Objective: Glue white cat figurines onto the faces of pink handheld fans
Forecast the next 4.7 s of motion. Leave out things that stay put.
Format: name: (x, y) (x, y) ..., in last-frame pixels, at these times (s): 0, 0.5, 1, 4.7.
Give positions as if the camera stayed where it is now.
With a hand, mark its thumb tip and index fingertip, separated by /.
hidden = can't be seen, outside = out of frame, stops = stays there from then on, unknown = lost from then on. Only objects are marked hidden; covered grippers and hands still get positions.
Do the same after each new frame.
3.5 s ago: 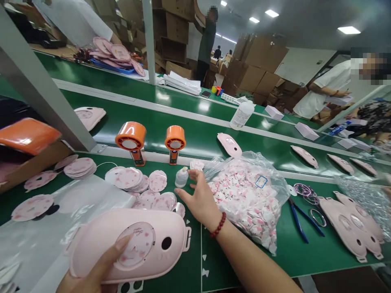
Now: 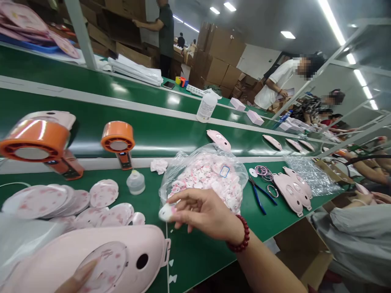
pink oval fan shell: hidden outside outside (211, 135)
pink oval fan shell: (50, 120) (50, 120) (50, 120) outside
white cat figurine: (166, 212) outside outside hidden
right hand: (169, 217)/(167, 209) outside outside outside/(98, 268)

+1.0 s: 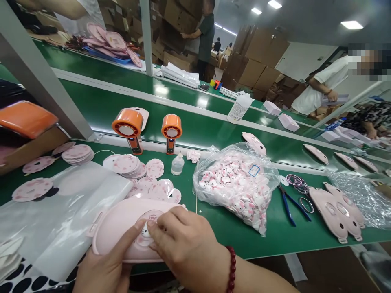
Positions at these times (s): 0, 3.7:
pink oval fan shell: (139, 230) (245, 130)
pink oval fan shell: (138, 117) (136, 237)
left hand: (145, 217)/(129, 202) (141, 234)/(118, 206)
right hand: (152, 243)/(148, 224) (155, 227)/(158, 207)

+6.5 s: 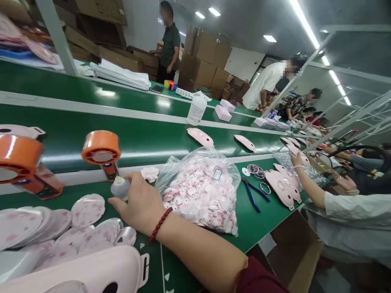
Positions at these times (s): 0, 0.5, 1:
right hand: (110, 200)/(126, 177) (192, 193)/(188, 194) outside

